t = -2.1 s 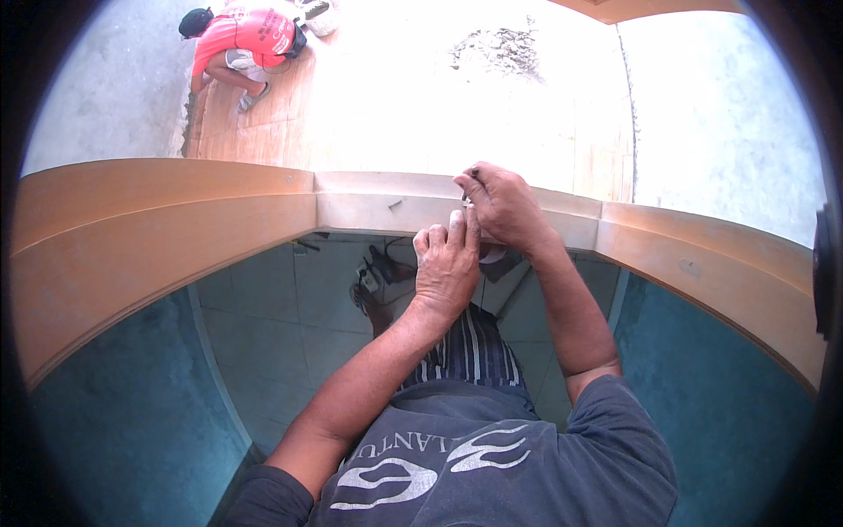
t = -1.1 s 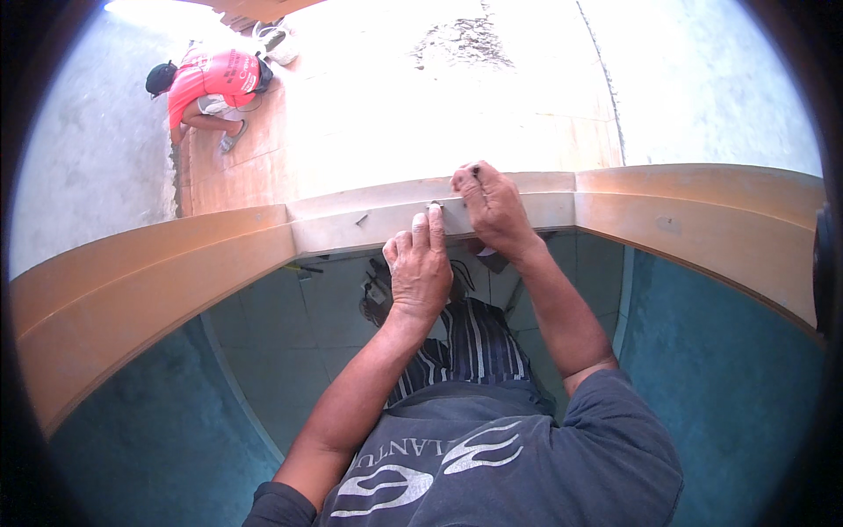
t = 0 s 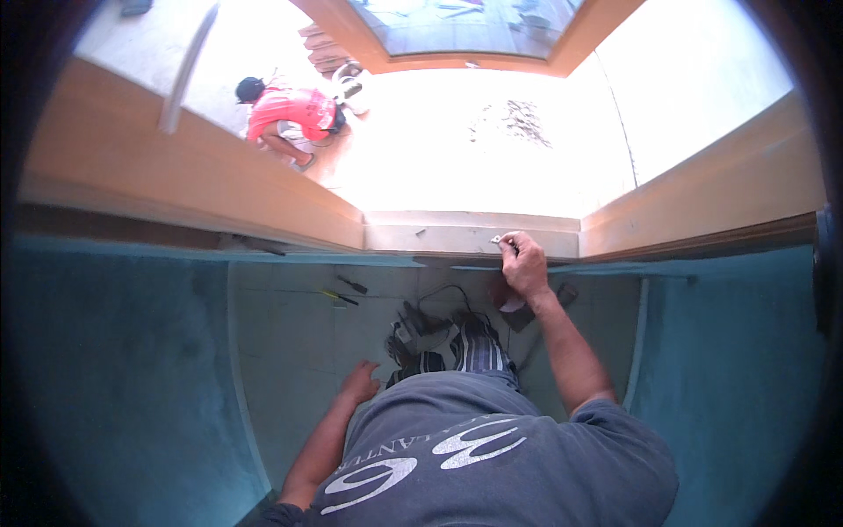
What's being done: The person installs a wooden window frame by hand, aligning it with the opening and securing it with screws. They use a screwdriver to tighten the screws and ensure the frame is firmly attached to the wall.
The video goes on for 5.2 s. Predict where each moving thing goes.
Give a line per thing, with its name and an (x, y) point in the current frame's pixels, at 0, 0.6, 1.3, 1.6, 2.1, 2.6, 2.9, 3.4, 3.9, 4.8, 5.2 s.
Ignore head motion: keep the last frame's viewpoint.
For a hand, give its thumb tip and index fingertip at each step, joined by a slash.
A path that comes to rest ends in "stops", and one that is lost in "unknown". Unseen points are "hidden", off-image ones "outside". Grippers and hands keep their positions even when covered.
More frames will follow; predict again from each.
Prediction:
black marking pen: (514, 249) (387, 298) (343, 335) (352, 329) (378, 319) (373, 321) (352, 354) hidden hidden hidden (293, 272)
small metal latch plate: (495, 240) (370, 299) (332, 333) (339, 326) (366, 312) (364, 314) (343, 351) (337, 395) (339, 408) (310, 315) (286, 262)
metal pincers with red-handled tool: hidden (250, 250) (250, 250) (250, 250) (266, 239) (250, 276) (238, 316) (305, 313) (328, 311) (318, 306) (313, 303)
wood-framed glass window sash: hidden (159, 175) (159, 175) (159, 175) (159, 175) (159, 175) (159, 175) (159, 175) (159, 175) (159, 175) (200, 145)
left hand: (377, 383)/(378, 364) (337, 390)/(334, 379) (280, 376)/(279, 368) (269, 315)/(276, 308) (291, 237)/(296, 241) (273, 281)/(273, 269) (256, 323)/(262, 314) (315, 325)/(311, 323) (327, 319)/(324, 312) (278, 301)/(282, 290) (262, 219)/(265, 217)
right hand: (504, 244)/(504, 242) (379, 301)/(378, 296) (334, 336)/(338, 332) (342, 330)/(348, 326) (368, 316)/(373, 314) (365, 319)/(369, 318) (346, 353)/(349, 352) (338, 403)/(341, 399) (336, 417)/(342, 410) (316, 325)/(319, 323) (291, 269)/(291, 263)

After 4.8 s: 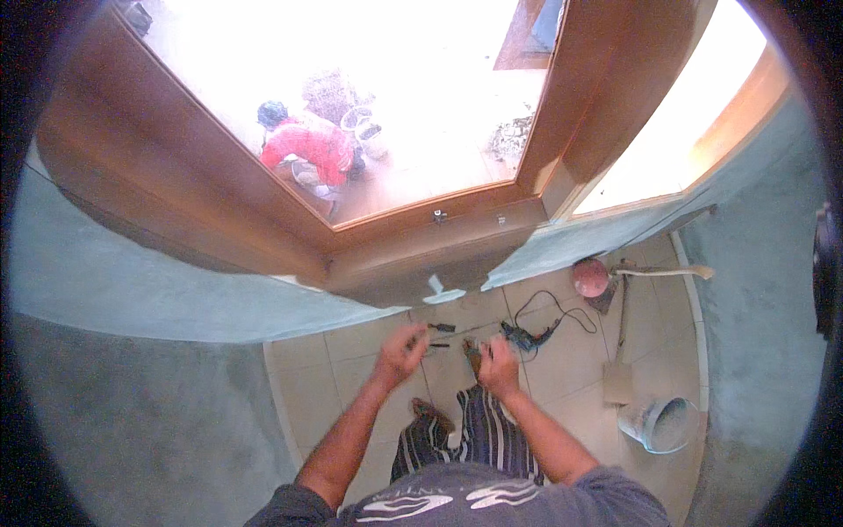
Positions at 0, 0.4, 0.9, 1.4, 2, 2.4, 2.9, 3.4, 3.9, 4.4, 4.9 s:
black marking pen: hidden (474, 277) (453, 240) (447, 240) (456, 245) (454, 245) (454, 247) (455, 245) (454, 245) (448, 242) (454, 238)
small metal latch plate: (472, 344) (459, 269) (446, 233) stops
wood-framed glass window sash: (369, 99) (363, 104) (386, 107) (394, 142) (402, 149) (410, 170) (408, 166) (408, 166) (399, 156) (375, 113) (356, 92)
left hand: (424, 342)/(423, 328) (390, 234)/(386, 235) (405, 226)/(402, 217) (409, 226)/(401, 210) (430, 247)/(430, 233) (428, 244)/(429, 236) (431, 247)/(430, 233) (429, 236)/(430, 233) (432, 232)/(431, 235) (433, 234)/(427, 236) (439, 235)/(433, 234)
right hand: (483, 352)/(487, 347) (469, 276)/(470, 267) (455, 244)/(450, 234) (451, 242)/(446, 233) (449, 241)/(449, 231) (449, 240)/(447, 233) (451, 243)/(446, 232) (451, 246)/(446, 232) (452, 245)/(448, 233) (445, 243)/(445, 234) (449, 236)/(450, 232)

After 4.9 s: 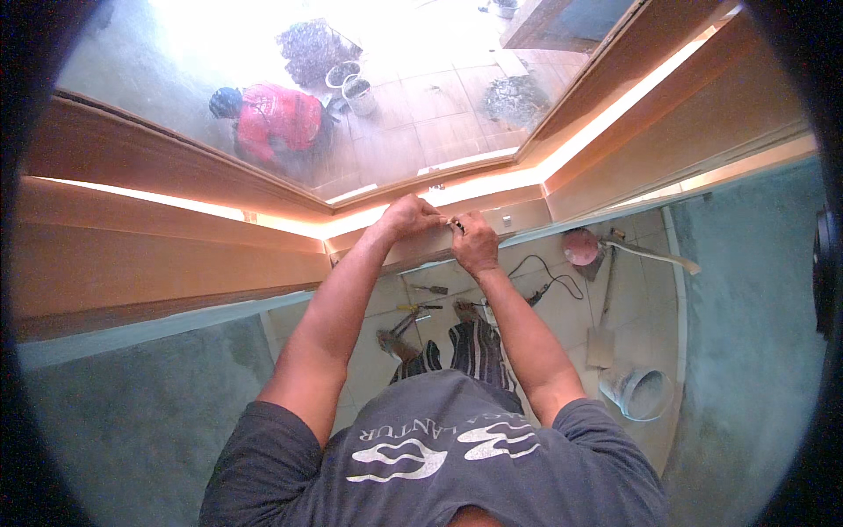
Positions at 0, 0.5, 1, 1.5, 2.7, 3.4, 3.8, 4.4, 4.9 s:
black marking pen: (460, 227) (496, 271) (478, 251) (468, 244) (465, 239) (466, 236) (455, 253) (442, 236) (438, 237)
right hand: (455, 225)/(455, 221) (487, 264)/(478, 273) (483, 227)/(476, 235) (460, 238)/(460, 231) (458, 233)/(457, 228) (460, 230)/(457, 227) (449, 245)/(449, 235) (438, 247)/(439, 234) (436, 244)/(440, 238)

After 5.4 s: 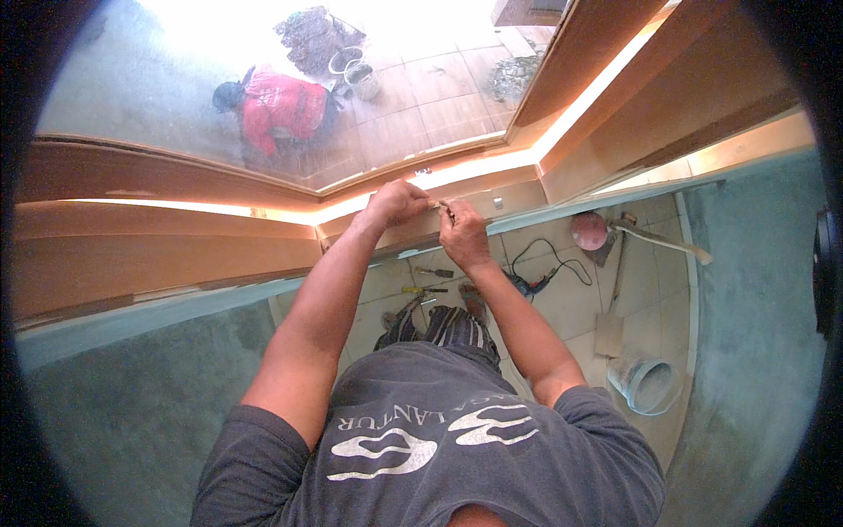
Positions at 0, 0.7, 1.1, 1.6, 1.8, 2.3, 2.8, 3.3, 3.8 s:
black marking pen: (449, 215) (444, 201) (441, 196) (447, 195) (446, 194) (455, 170) (443, 188) (439, 184) (442, 168)
right hand: (443, 209)/(445, 207) (435, 203)/(435, 203) (432, 203)/(436, 200) (440, 202)/(441, 199) (441, 201)/(440, 197) (450, 171)/(446, 176) (432, 175)/(442, 185) (430, 181)/(437, 186) (431, 174)/(441, 177)

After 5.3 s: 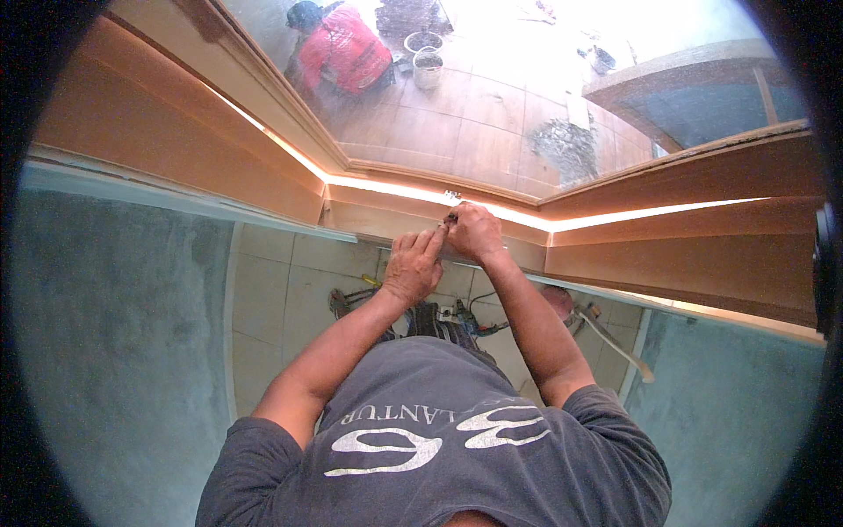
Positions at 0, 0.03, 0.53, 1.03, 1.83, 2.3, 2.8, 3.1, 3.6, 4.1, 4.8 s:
black marking pen: (452, 217) (452, 217) (450, 218) (451, 202) (437, 199) (444, 196) (461, 216) (453, 211) (444, 202) (458, 204) (459, 214)
right hand: (448, 222)/(449, 221) (448, 222)/(449, 221) (448, 223)/(450, 221) (439, 188)/(447, 200) (425, 207)/(442, 207) (436, 194)/(450, 198) (452, 219)/(458, 213) (451, 193)/(455, 200) (433, 203)/(447, 204) (451, 194)/(459, 199) (459, 202)/(463, 209)

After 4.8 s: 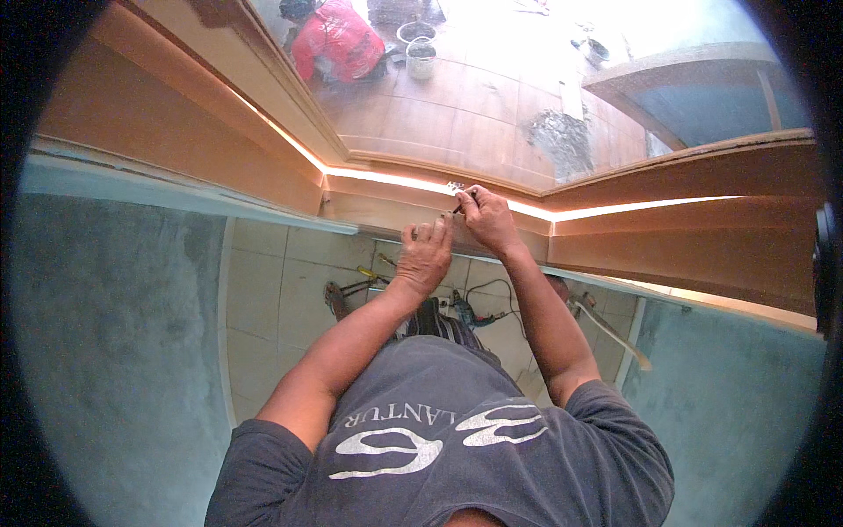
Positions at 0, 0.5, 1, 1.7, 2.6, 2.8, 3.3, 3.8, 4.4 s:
black marking pen: (461, 206) (549, 226) (529, 261) (429, 302) (492, 394) (486, 433) (538, 390) (632, 305) (645, 273)
left hand: (443, 248)/(447, 216) (445, 247)/(451, 217) (443, 218)/(443, 213) (384, 321)/(380, 316) (323, 353)/(315, 342) (292, 371)/(286, 364) (351, 337)/(348, 330) (331, 396)/(325, 391) (414, 401)/(407, 394)
right hand: (461, 193)/(465, 200) (537, 215)/(536, 219) (521, 254)/(522, 257) (435, 307)/(431, 286) (486, 401)/(489, 399) (481, 438)/(486, 437) (525, 391)/(529, 388) (628, 297)/(627, 299) (645, 269)/(645, 268)

